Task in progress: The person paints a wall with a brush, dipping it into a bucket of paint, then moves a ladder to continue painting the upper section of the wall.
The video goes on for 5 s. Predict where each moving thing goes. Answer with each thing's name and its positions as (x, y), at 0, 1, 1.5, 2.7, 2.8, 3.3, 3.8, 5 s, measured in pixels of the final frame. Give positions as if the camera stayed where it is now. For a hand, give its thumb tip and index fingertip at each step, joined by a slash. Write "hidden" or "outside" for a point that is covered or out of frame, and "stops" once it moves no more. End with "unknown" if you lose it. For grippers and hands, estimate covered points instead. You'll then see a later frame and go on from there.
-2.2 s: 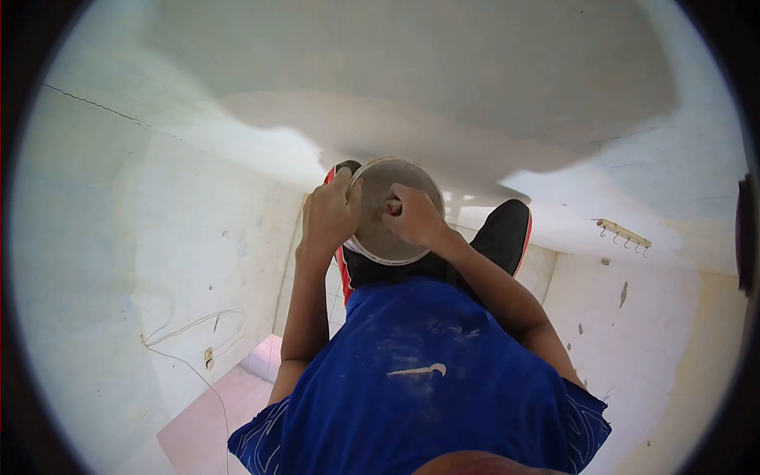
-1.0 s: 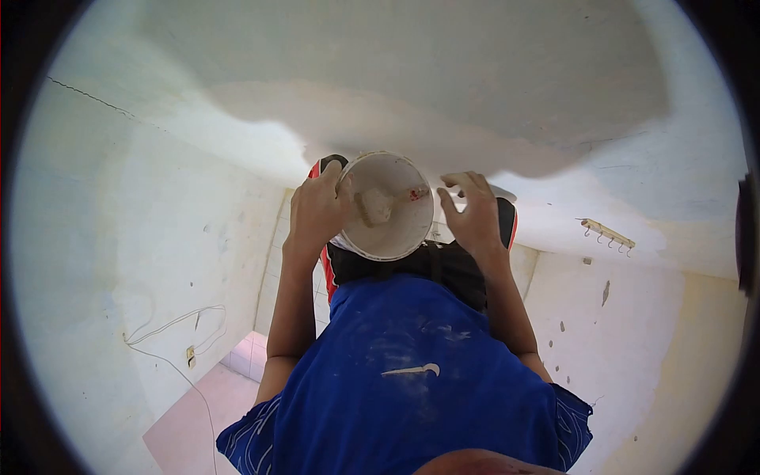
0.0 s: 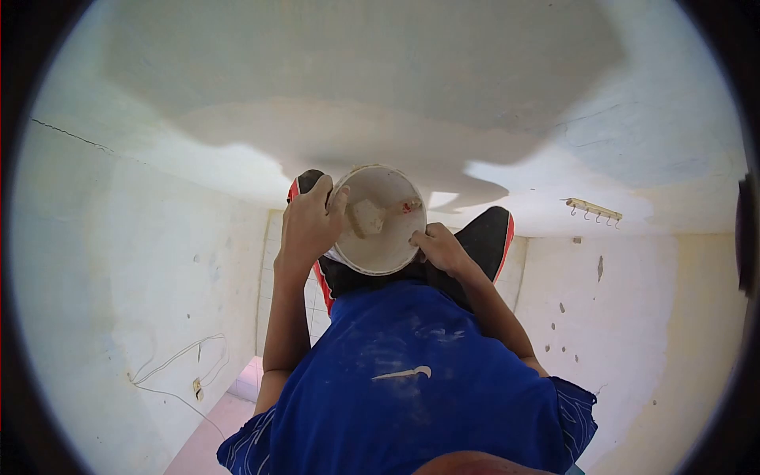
white Avitex paint bucket: (376, 221) (407, 222) (413, 235) (387, 265) (379, 272) (342, 320) (333, 310) (365, 266)
paintbrush with red-tipped handle: (384, 214) (422, 216) (427, 212) (402, 225) (398, 231) (356, 274) (346, 269) (348, 276)
left hand: (342, 190)/(329, 201) (310, 202)/(301, 215) (338, 253)/(313, 276) (318, 294)/(315, 303) (314, 298)/(314, 306) (315, 300)/(317, 305) (312, 300)/(318, 307) (315, 306)/(317, 307)
right hand: (411, 237)/(413, 250) (453, 235)/(453, 242) (468, 227)/(471, 235) (456, 220)/(462, 221) (448, 229)/(455, 229) (406, 267)/(425, 254) (387, 258)/(401, 244) (407, 247)/(389, 230)

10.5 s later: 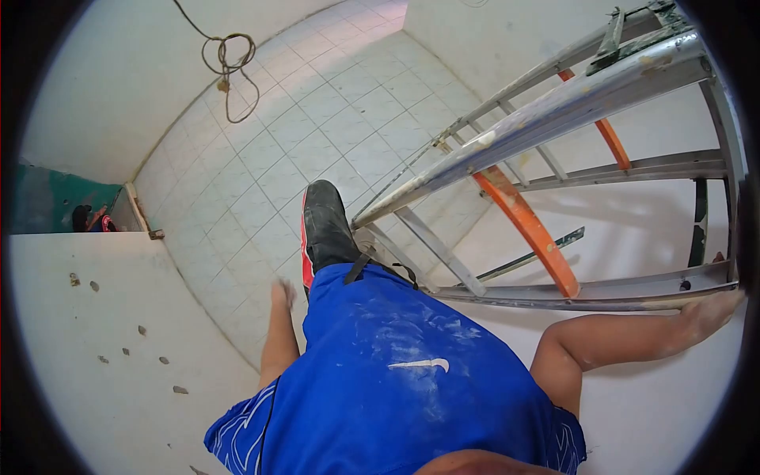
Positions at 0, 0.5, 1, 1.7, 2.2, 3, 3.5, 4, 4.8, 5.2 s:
aluminium stepladder with orange rungs: (552, 190) (552, 190) (552, 190) (552, 190) (552, 190) (552, 190) (552, 190) (552, 190) (564, 197) (588, 198)
left hand: (275, 278)/(282, 278) (300, 197)/(300, 199) (206, 244)/(209, 237) (218, 263)/(223, 260) (218, 261)/(219, 259) (252, 209)/(251, 214) (253, 206)/(252, 209) (358, 174)/(359, 177) (533, 109)/(529, 115) (517, 130)/(516, 126)

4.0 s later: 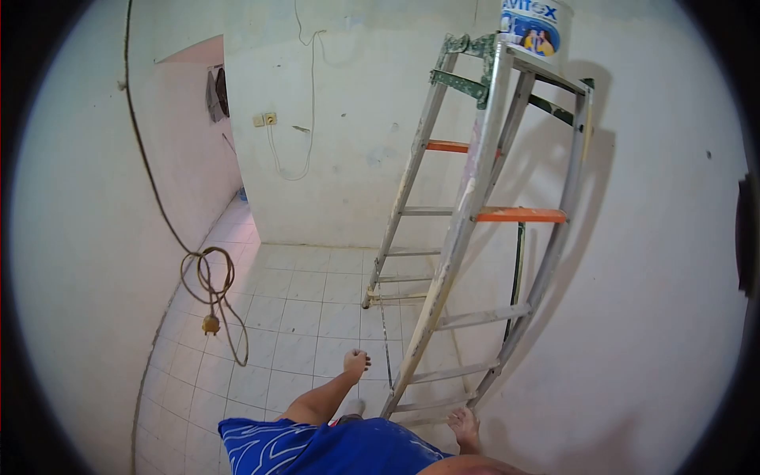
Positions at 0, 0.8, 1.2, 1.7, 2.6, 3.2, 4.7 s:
white Avitex paint bucket: (534, 28) (531, 33) (521, 25) (505, 23) (487, 17) (490, 18) hidden
aluminium stepladder with orange rungs: (475, 232) (491, 236) (511, 219) (520, 216) (532, 228) (529, 228) (486, 234)
left hand: (363, 353)/(365, 355) (414, 198)/(416, 204) (422, 218)/(418, 217) (422, 218)/(421, 216) (429, 222)/(427, 220) stops
right hand: (466, 408)/(459, 408) (485, 314)/(475, 311) (471, 303)/(468, 311) (466, 312)/(463, 319) (439, 302)/(435, 306) (444, 295)/(443, 298) (448, 323)/(444, 328)

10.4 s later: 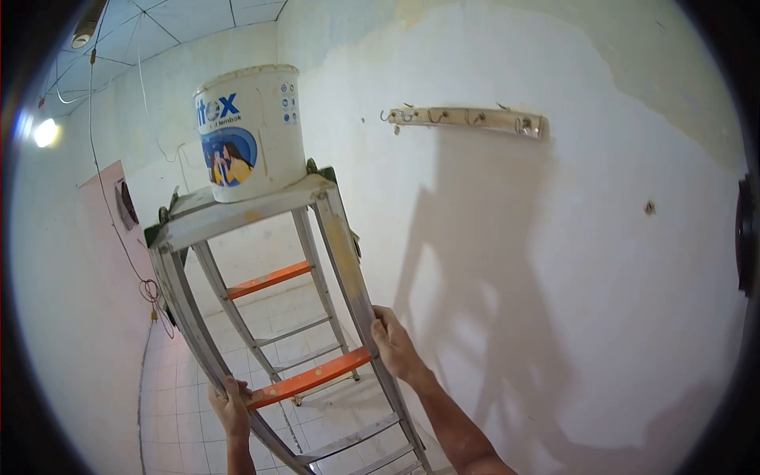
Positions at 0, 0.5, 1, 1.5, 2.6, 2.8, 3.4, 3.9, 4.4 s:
left hand: (225, 375)/(234, 382) (219, 372)/(229, 378) (206, 335)/(209, 330) (208, 332)/(213, 333) (195, 322)/(208, 324) (193, 319)/(207, 318) (201, 326)/(214, 329) (177, 167)/(178, 183) (206, 193)/(199, 198)
right hand: (373, 321)/(371, 313) (360, 312)/(362, 321) (363, 312)/(365, 314) (366, 309)/(364, 322) (352, 154)/(358, 171) (325, 72)/(325, 99) (310, 158)/(319, 183) (311, 164)/(314, 192) (314, 164)/(318, 190)

